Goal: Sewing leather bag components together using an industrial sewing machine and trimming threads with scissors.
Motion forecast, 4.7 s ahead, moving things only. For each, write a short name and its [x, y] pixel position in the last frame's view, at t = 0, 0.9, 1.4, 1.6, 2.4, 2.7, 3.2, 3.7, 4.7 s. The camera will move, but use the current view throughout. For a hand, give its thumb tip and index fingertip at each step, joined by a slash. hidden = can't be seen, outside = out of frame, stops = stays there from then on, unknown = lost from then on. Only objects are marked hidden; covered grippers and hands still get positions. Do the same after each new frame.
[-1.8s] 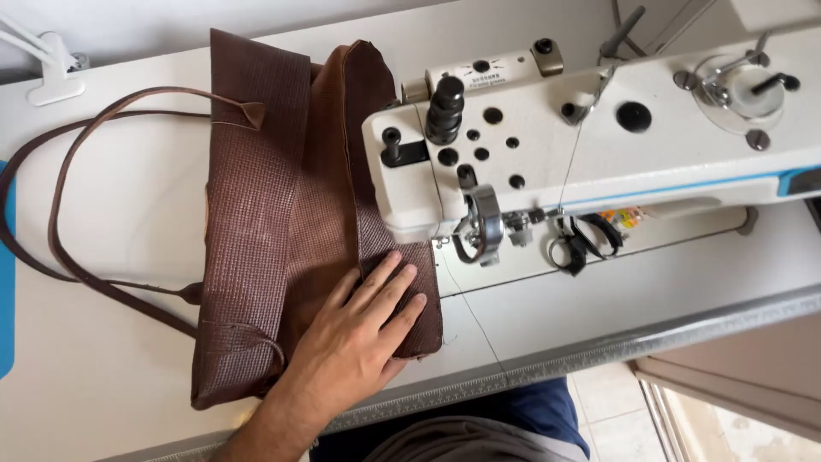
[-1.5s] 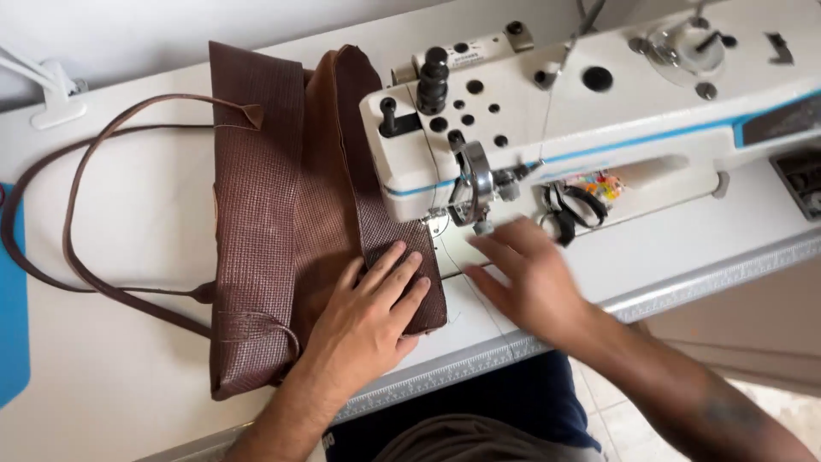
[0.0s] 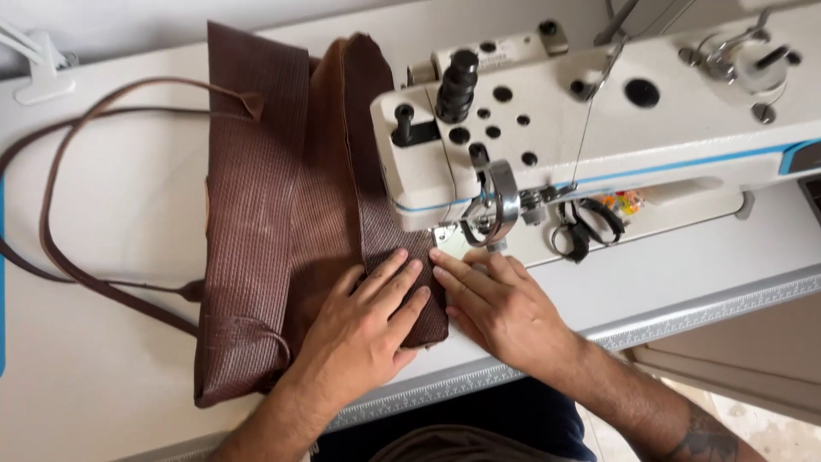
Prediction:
brown leather tote bag: [310, 208] [303, 204] [306, 193] [305, 191] [308, 191] [309, 196] [314, 200] [312, 206] [347, 211]
black-handled scissors: [575, 221] [575, 221] [575, 221] [575, 221] [575, 221] [575, 221] [575, 221] [579, 226] [583, 327]
left hand: [416, 356]/[425, 292] [439, 336]/[422, 273] [434, 322]/[422, 264] [434, 322]/[422, 260] [418, 314]/[413, 272] [418, 316]/[413, 274] [447, 288]/[449, 259] [428, 264]/[432, 271] [457, 259]/[458, 272]
right hand: [445, 308]/[437, 270] [446, 296]/[434, 258] [460, 316]/[453, 290] [462, 315]/[454, 290] [575, 291]/[577, 296] [467, 270]/[480, 262] [476, 273]/[478, 275] [582, 250]/[596, 212] [592, 387]/[601, 324]

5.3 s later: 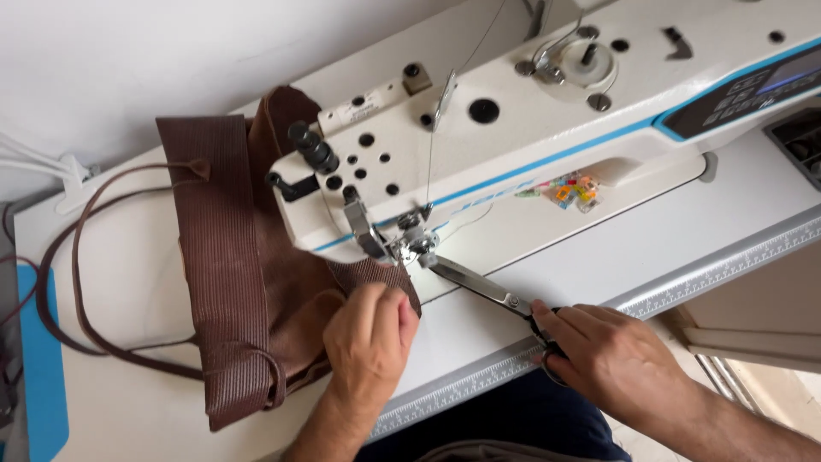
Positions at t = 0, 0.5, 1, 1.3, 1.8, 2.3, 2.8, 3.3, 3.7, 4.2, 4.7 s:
brown leather tote bag: [267, 254] [270, 254] [271, 257] [271, 257] [256, 255] [252, 244] [246, 242] [246, 234] [248, 222] stops
black-handled scissors: [523, 311] [500, 312] [488, 310] [551, 279] [526, 239] stops
left hand: [400, 292]/[402, 302] [394, 286]/[393, 288] [400, 327]/[402, 329] [460, 422]/[463, 426] [375, 334]/[382, 321] [373, 330]/[375, 327] [369, 323]/[374, 314] [370, 311]/[378, 296] [365, 301]/[375, 286] [386, 294]/[368, 285] [367, 304]/[381, 285]
right hand: [540, 359]/[535, 305] [511, 351]/[505, 305] [504, 358]/[498, 303] [556, 325]/[555, 283] [468, 301]/[462, 284] [416, 336]/[401, 301] [414, 326]/[395, 293] [413, 314]/[396, 283] [420, 293]/[403, 271] [406, 278]/[391, 276] [409, 315]/[397, 295]

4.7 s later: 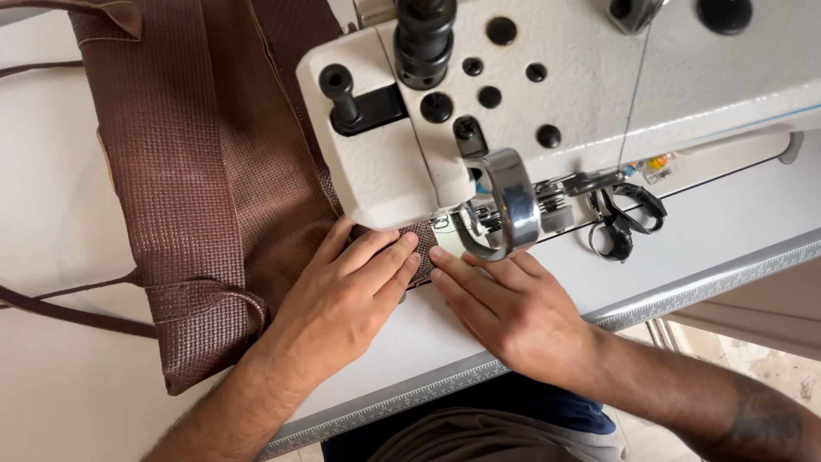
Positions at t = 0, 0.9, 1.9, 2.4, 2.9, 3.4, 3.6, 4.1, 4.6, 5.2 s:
brown leather tote bag: [246, 154] [226, 152] [234, 132] [232, 139] [237, 156] [227, 180] [221, 202] [225, 211] [180, 214] [193, 217]
left hand: [397, 281]/[413, 256] [389, 264]/[407, 239] [373, 232]/[381, 238] [385, 245]/[383, 248] [394, 244]/[395, 219] [406, 244]/[398, 222] [406, 248]/[401, 245] [422, 248]/[404, 232] [366, 233]/[368, 220] [368, 231]/[374, 224]
right hand: [449, 299]/[436, 272] [446, 288]/[429, 251] [436, 292]/[426, 249] [435, 287]/[424, 244] [438, 290]/[429, 242] [448, 303]/[437, 268] [447, 301]/[436, 267] [454, 292]/[436, 268] [431, 333]/[417, 307] [339, 412]/[331, 342]

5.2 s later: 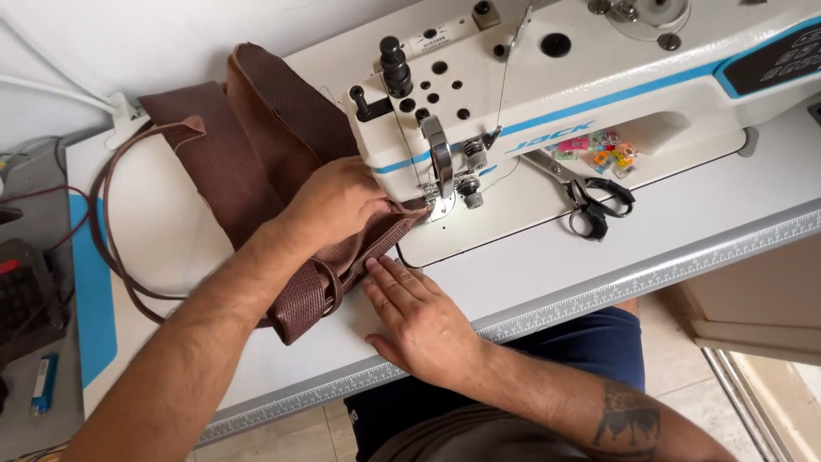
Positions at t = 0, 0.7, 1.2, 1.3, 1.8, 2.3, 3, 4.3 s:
brown leather tote bag: [285, 186] [296, 131] [278, 127] [273, 131] [268, 145] [255, 147] [262, 145] [252, 218]
left hand: [390, 210]/[394, 204] [394, 222]/[399, 211] [357, 177]/[350, 169] [377, 183]/[362, 125] [369, 231]/[358, 154] [418, 229]/[391, 140] [413, 234]/[401, 139] [428, 223]/[375, 187]
right hand: [368, 341]/[363, 282] [356, 318]/[371, 271] [403, 237]/[400, 229] [403, 242]/[398, 230] [431, 267]/[430, 231] [426, 269]/[421, 229] [422, 274]/[421, 233] [428, 274]/[428, 230]

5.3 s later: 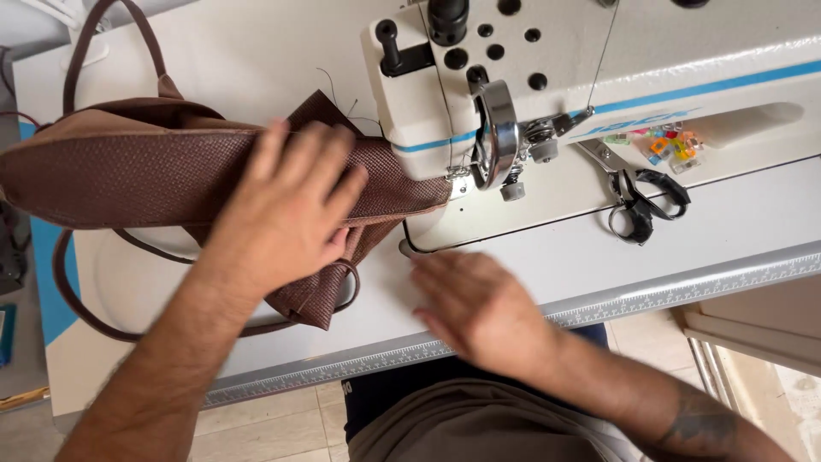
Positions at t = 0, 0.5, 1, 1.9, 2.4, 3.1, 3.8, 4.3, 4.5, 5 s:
brown leather tote bag: [224, 180] [227, 183] [220, 178] [240, 96] [227, 161] [234, 163] [235, 189] [246, 198] [245, 209] [246, 270]
left hand: [351, 227]/[354, 155] [358, 202]/[374, 181] [360, 186]/[353, 205] [415, 190]/[427, 187] [427, 190]/[438, 203] [429, 194]/[433, 197] [436, 194]/[436, 205] [421, 213]/[429, 196] [423, 212]/[428, 193] [439, 214]/[438, 194]
right hand: [416, 309]/[415, 269] [364, 302]/[373, 248] [310, 325]/[343, 231] [441, 270]/[449, 229] [445, 262]/[448, 213] [446, 256]/[444, 203] [450, 259]/[446, 206] [445, 263]/[441, 209] [444, 260]/[440, 206] [456, 237]/[445, 196]

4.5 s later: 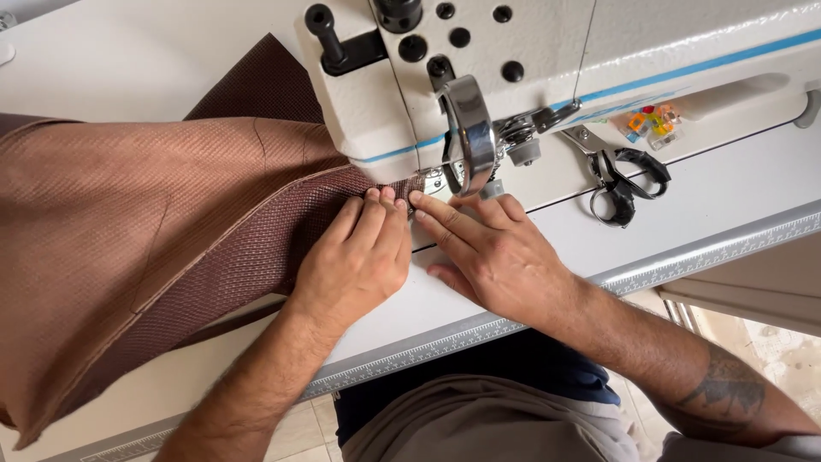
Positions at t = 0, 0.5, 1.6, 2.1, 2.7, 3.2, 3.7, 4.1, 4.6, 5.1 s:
brown leather tote bag: [192, 237] [202, 306] [151, 307] [199, 265] [238, 269] [245, 251] [261, 265] [256, 261] [270, 269] [281, 269]
left hand: [397, 219]/[401, 197] [415, 221]/[412, 197] [318, 282]/[314, 284] [338, 330]/[338, 314] [392, 316]/[408, 208] [390, 305]/[396, 204] [370, 290]/[392, 199] [346, 278]/[377, 189] [388, 295]/[408, 209] [392, 288]/[410, 211]
right hand: [424, 268]/[415, 210] [436, 241]/[419, 199] [349, 331]/[343, 294] [333, 311]/[342, 320] [437, 279]/[431, 214] [427, 260]/[426, 196] [414, 296]/[412, 264] [406, 250]/[401, 234] [427, 266]/[417, 244] [451, 264]/[441, 221]

